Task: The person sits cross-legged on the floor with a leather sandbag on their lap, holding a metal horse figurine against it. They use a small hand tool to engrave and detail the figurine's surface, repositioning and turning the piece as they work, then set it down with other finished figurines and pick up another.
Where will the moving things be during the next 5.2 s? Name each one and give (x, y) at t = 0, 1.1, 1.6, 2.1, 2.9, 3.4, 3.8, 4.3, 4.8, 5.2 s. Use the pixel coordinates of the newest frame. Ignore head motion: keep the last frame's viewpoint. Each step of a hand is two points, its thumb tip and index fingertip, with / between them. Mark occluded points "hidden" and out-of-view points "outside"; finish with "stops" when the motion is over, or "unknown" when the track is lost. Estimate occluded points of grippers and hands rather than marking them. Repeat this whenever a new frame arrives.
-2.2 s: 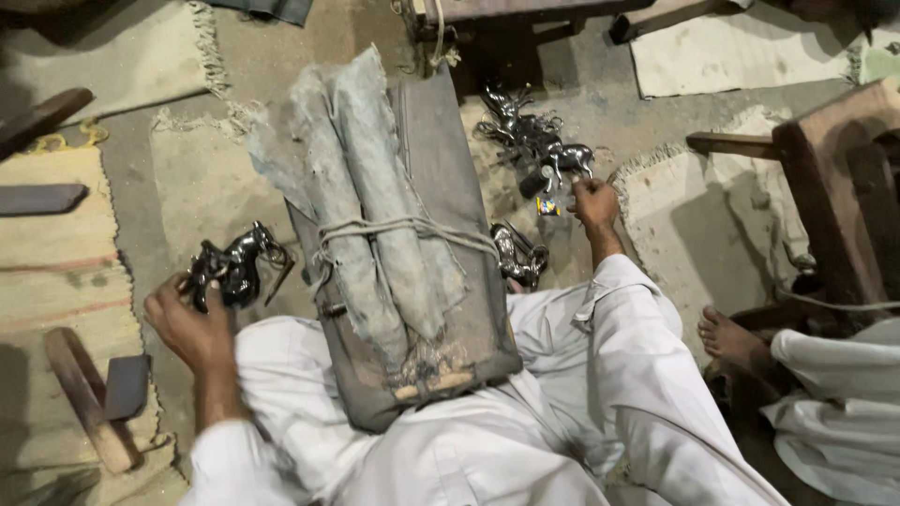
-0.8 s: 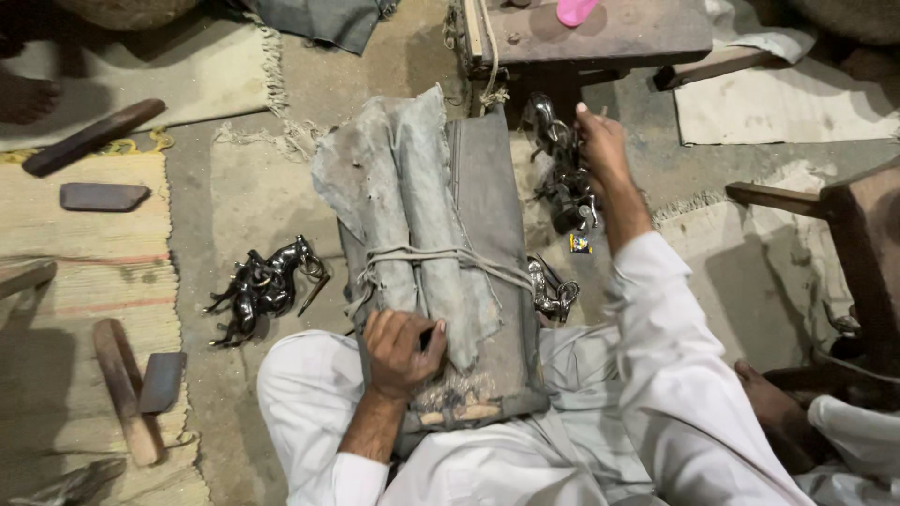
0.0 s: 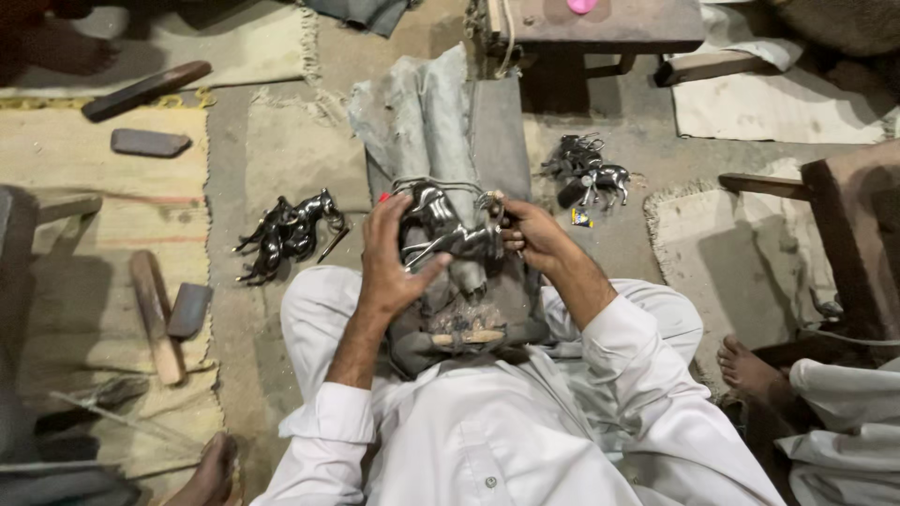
small wooden-handled engraving tool: hidden (554, 233) (543, 230) (543, 227) (535, 228) (539, 230) (539, 230) (556, 227) (536, 242) (537, 233)
left hand: (448, 259)/(404, 199) (381, 301)/(339, 268) (252, 350)/(236, 352) (247, 318)/(235, 297) (438, 260)/(390, 216) (440, 258)/(390, 216) (440, 259)/(391, 217) (305, 263)/(313, 223) (406, 240)/(395, 226) (431, 298)/(418, 286)
right hand: (492, 185)/(488, 204) (517, 237)/(519, 228) (501, 238)/(505, 228) (501, 236)/(503, 226) (498, 231)/(502, 224) (502, 241)/(503, 234) (498, 239)/(502, 231) (565, 205)/(543, 225) (502, 236)/(498, 245) (504, 194)/(495, 204)

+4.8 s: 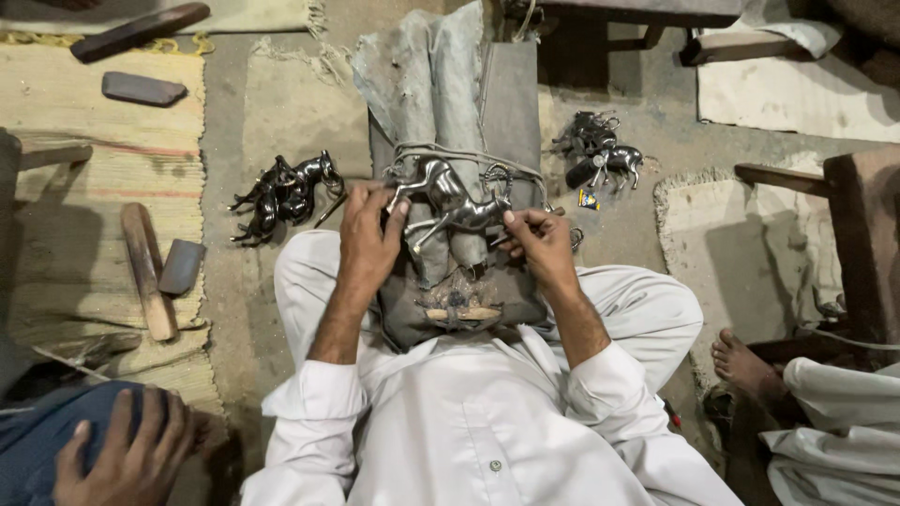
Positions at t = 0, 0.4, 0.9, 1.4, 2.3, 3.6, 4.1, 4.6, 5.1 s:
shiny dark metal figurine with curled horns: (450, 198) (453, 210) (449, 213) (459, 210) stops
small wooden-handled engraving tool: (540, 218) (542, 209) (545, 197) (547, 185) (541, 182) (530, 218) (528, 228) (528, 234) (530, 226)
left hand: (406, 207)/(395, 192) (427, 269)/(415, 256) (432, 240)/(403, 200) (461, 238)/(443, 194) (461, 241)/(446, 197) stops
right hand: (505, 209)/(500, 219) (511, 165)/(501, 175) (492, 153)/(489, 164) (510, 178)/(511, 169) (503, 179)/(503, 176) (499, 211)/(501, 208) (497, 221)/(498, 218) (494, 232)/(495, 228) (497, 227)/(499, 226)

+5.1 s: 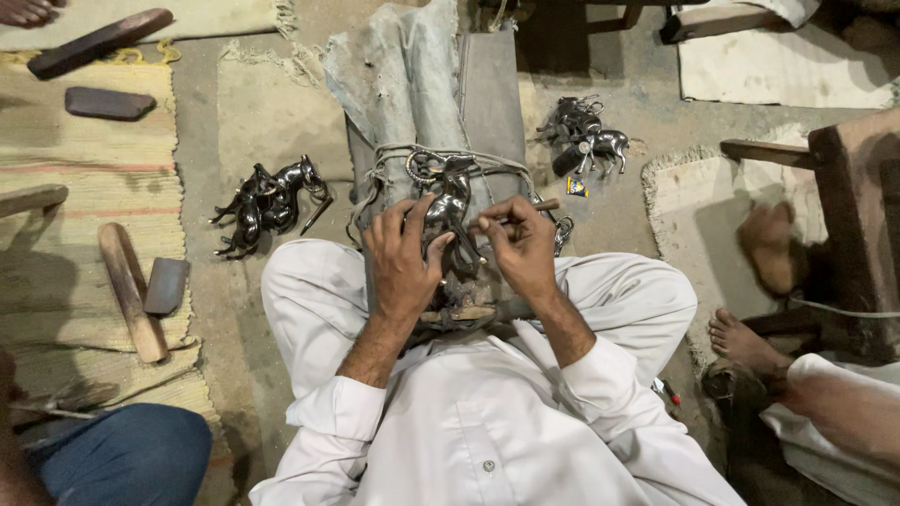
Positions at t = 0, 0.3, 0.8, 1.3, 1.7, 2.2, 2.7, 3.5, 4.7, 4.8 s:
shiny dark metal figurine with curled horns: (447, 208) (446, 208) (445, 208) (445, 209) (445, 206) (441, 204) (443, 204) (442, 204) (448, 180) (444, 185)
small wooden-handled engraving tool: (516, 215) (519, 179) (517, 178) (517, 198) (515, 196) (511, 192) (512, 205) (509, 216) (537, 161) (521, 154)
left hand: (449, 236)/(428, 196) (450, 236)/(427, 195) (448, 237)/(427, 194) (448, 236)/(427, 195) (448, 235)/(426, 194) (447, 232)/(422, 195) (448, 232)/(424, 194) (448, 231)/(422, 193) (418, 181)/(390, 185) (423, 178)/(393, 163)
right hand: (483, 218)/(485, 218) (482, 178)/(484, 171) (483, 179)/(480, 173) (483, 197)/(480, 192) (482, 196)/(481, 190) (476, 191)/(476, 188) (476, 203)/(476, 196) (476, 211)/(478, 205) (497, 188)/(496, 149) (485, 179)/(482, 142)

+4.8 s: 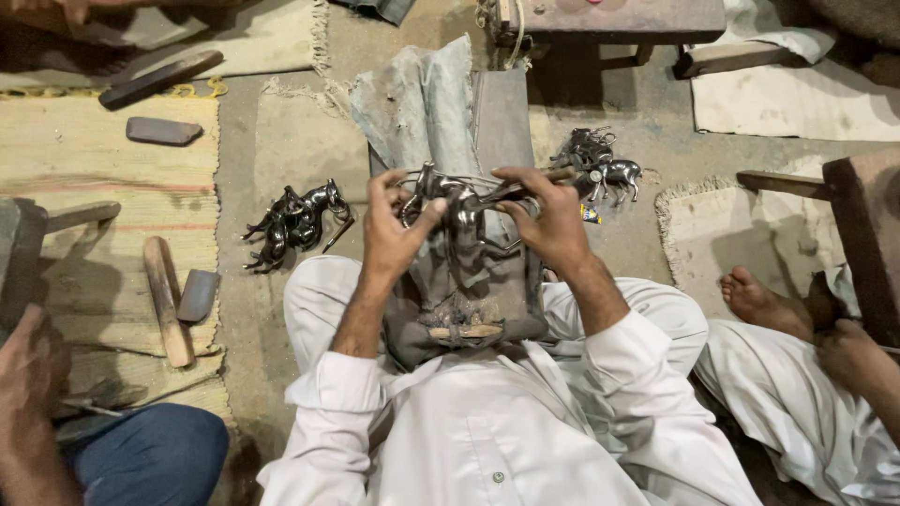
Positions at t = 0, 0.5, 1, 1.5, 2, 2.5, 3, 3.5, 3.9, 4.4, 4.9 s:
shiny dark metal figurine with curled horns: (458, 209) (457, 220) (458, 224) (458, 225) (455, 224) (455, 221) (457, 221) (456, 222) (457, 223) (459, 227) (461, 230)
small wooden-handled engraving tool: (532, 183) (542, 212) (529, 214) (527, 214) (520, 199) (525, 205) (528, 212) (514, 211) (519, 214) (523, 216) (527, 208)
right hand: (498, 205)/(495, 170) (509, 208)/(516, 195) (494, 210)/(495, 203) (493, 209)/(493, 203) (489, 209)/(486, 207) (498, 219)/(493, 213) (504, 230)/(494, 223) (498, 237)/(488, 232) (509, 246)/(498, 238) (487, 215)/(487, 207) (490, 216)/(488, 213)

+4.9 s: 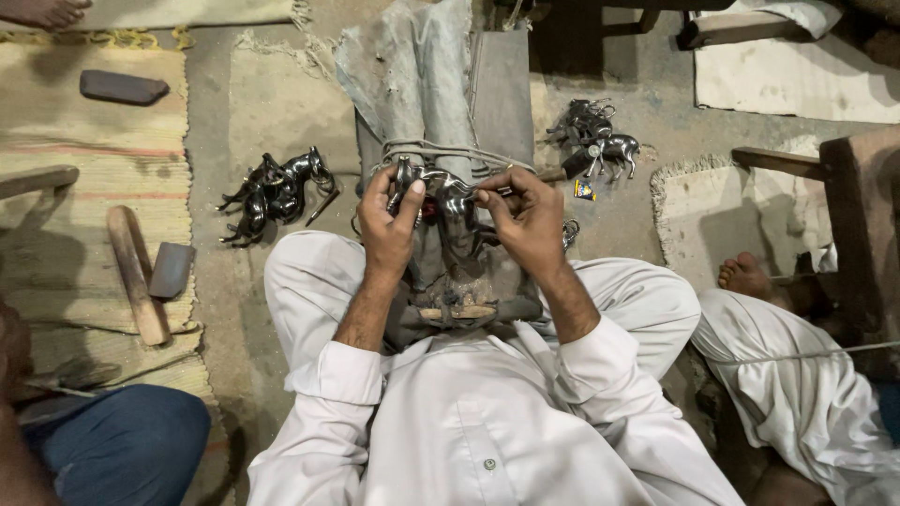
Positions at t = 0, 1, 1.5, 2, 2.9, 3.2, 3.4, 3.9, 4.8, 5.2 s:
shiny dark metal figurine with curled horns: (453, 204) (451, 207) (451, 207) (441, 201) (439, 231) stops
small wooden-handled engraving tool: (523, 183) (516, 205) (512, 202) (553, 198) (525, 199) (521, 191) (520, 191) (511, 178) (523, 192) (517, 188)
left hand: (418, 183)/(413, 172) (414, 189)/(409, 177) (414, 190)/(409, 177) (397, 191)/(390, 179) (427, 245)/(399, 217) stops
right hand: (483, 191)/(482, 187) (495, 229)/(485, 219) (499, 235)/(488, 227) (514, 207)/(516, 201) (484, 204)/(484, 198) (483, 198)/(481, 194) (482, 197)/(481, 194) (479, 204)/(483, 201) (498, 220)/(491, 215) (478, 208)/(476, 202)

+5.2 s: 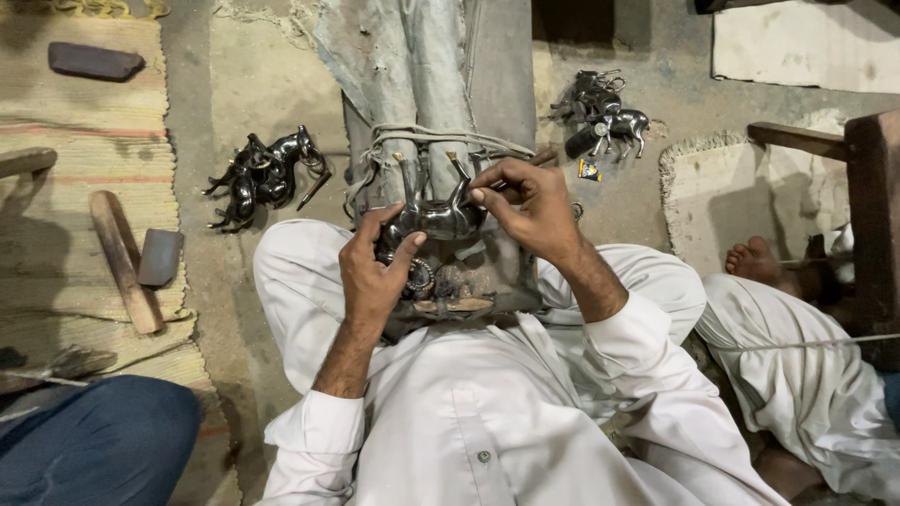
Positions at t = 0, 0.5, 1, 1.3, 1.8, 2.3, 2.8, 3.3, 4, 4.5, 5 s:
shiny dark metal figurine with curled horns: (435, 219) (436, 220) (438, 219) (438, 221) (439, 222) (435, 238) (439, 231) (444, 230) (444, 237) (440, 234) (439, 231)
small wooden-handled engraving tool: (519, 173) (516, 171) (531, 182) (532, 191) (530, 203) (522, 234) (531, 233) (548, 229) stops
left hand: (424, 235)/(400, 207) (426, 234)/(401, 206) (427, 233)/(401, 206) (427, 234)/(403, 207) (410, 232)/(391, 209) (420, 269)/(416, 256) (416, 234)/(416, 227) (412, 230)/(407, 199) (416, 242)/(416, 217) (413, 238)/(402, 213) (413, 233)/(393, 203)
right hand: (477, 194)/(475, 187) (479, 195)/(482, 192) (492, 209)/(492, 205) (502, 218)/(492, 211) (494, 223)/(493, 221) (489, 245)/(488, 241) (465, 260)/(501, 209) (502, 234)/(510, 212) (503, 236)/(502, 227) (498, 241)/(497, 232) (509, 249)/(500, 244)

